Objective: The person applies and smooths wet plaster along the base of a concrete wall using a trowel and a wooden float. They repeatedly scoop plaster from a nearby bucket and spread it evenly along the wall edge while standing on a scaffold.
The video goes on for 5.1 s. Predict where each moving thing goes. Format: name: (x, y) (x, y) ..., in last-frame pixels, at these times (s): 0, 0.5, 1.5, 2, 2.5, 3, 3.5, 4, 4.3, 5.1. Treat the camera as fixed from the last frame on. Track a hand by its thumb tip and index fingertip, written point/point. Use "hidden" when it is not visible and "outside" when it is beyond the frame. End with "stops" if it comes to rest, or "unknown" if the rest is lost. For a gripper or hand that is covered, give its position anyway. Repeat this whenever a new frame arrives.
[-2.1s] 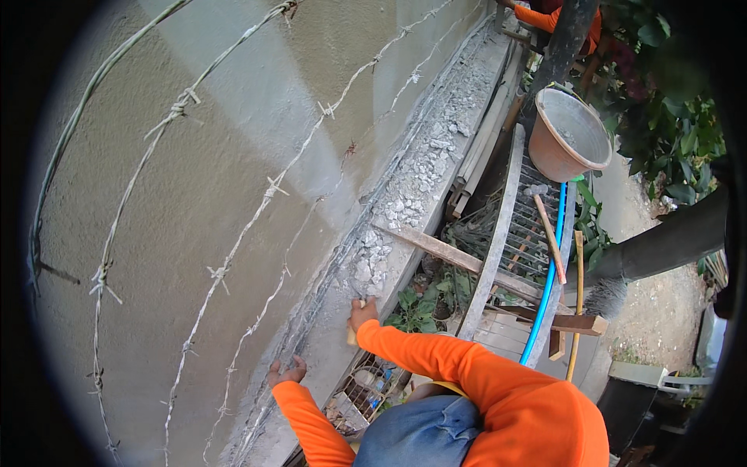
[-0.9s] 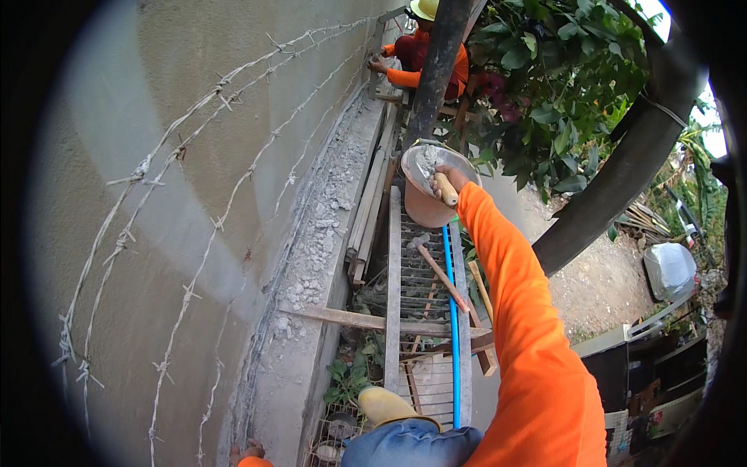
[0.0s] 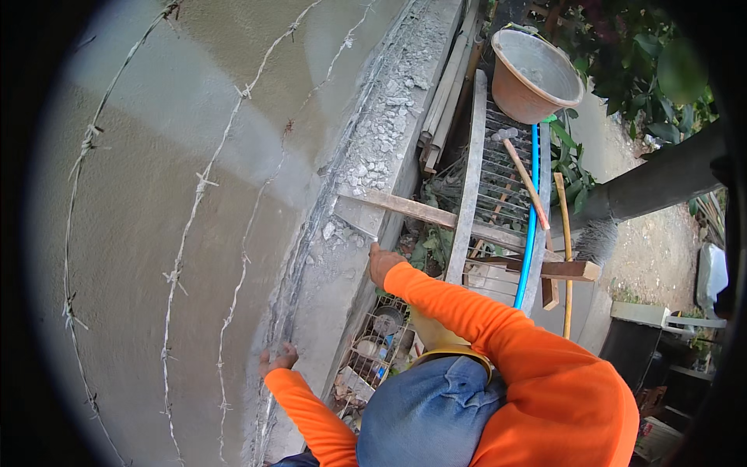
pointed steel trowel with wooden handle: (370, 235) (389, 261) (354, 261) (454, 130) (441, 171) (370, 256) (348, 314) (373, 278) (378, 257) (384, 261)
left hand: (265, 350)/(278, 351) (268, 348)/(285, 352) (276, 346)/(289, 348) (283, 348)/(293, 344) (278, 346)/(291, 347) (281, 349)/(291, 349) (282, 351)/(291, 351) (285, 345)/(296, 341) (282, 340)/(295, 335) (287, 337)/(301, 338)
right hand: (373, 261)/(375, 246) (375, 274)/(386, 267) (348, 270)/(350, 273) (456, 126)/(455, 142) (458, 182)/(457, 187) (375, 251)/(381, 252) (356, 306)/(363, 307) (379, 268)/(386, 269) (387, 255)/(392, 256) (395, 275)/(398, 266)

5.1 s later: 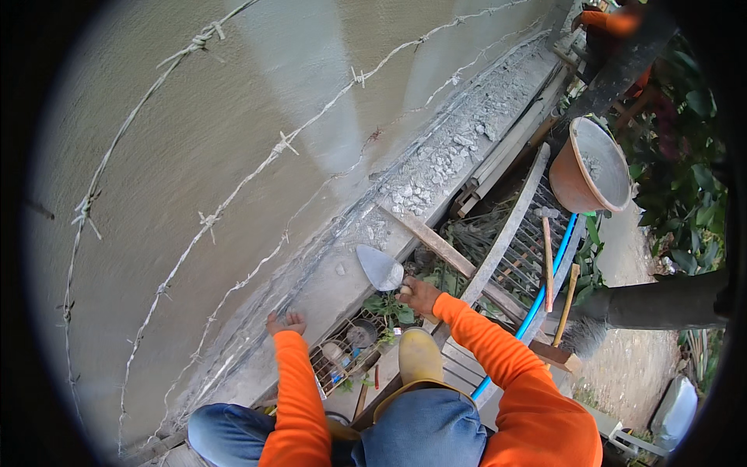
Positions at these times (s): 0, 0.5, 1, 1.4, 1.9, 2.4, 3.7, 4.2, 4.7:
pointed steel trowel with wooden handle: (393, 281) (373, 306) (387, 288) (354, 259) (354, 261) (370, 271) (375, 303) (409, 273) (381, 275)
right hand: (398, 298)/(404, 291) (383, 298)/(386, 306) (381, 300)/(385, 299) (338, 270)/(354, 271) (339, 267)/(350, 267) (355, 280)/(366, 280) (386, 299)/(390, 305) (411, 282)/(413, 286) (363, 282)/(375, 286)

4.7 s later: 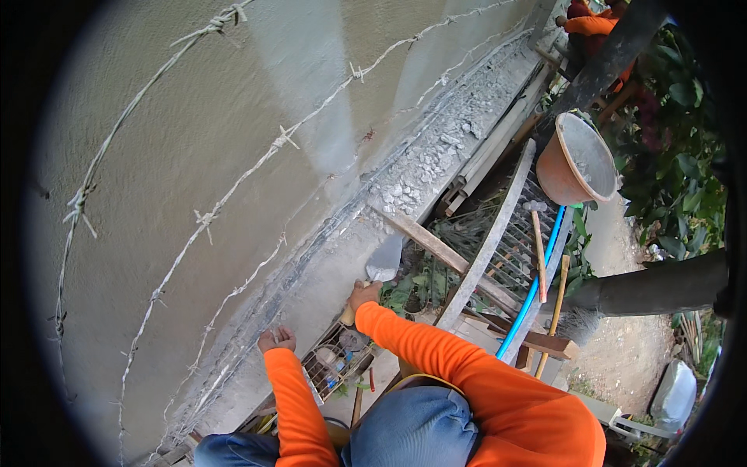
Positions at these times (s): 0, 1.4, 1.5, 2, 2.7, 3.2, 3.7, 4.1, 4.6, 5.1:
pointed steel trowel with wooden handle: (373, 276) (356, 268) (364, 273) (549, 174) (586, 173) stops
left hand: (263, 331)/(271, 332) (284, 328)/(292, 328) (286, 328)/(293, 327) (278, 309)/(268, 310) (287, 297)/(275, 297) (298, 307)/(295, 312) (295, 298)/(291, 309) (286, 287)/(280, 286) (267, 284)/(271, 281) (252, 294)/(260, 281)
right hand: (356, 283)/(368, 287) (344, 276)/(350, 277) (354, 282)/(358, 283) (550, 173)/(543, 181) (596, 164)/(580, 170) (539, 259)/(541, 259) (532, 244)/(534, 242) (526, 250)/(528, 247) (510, 260)/(512, 258) (491, 274)/(493, 271)

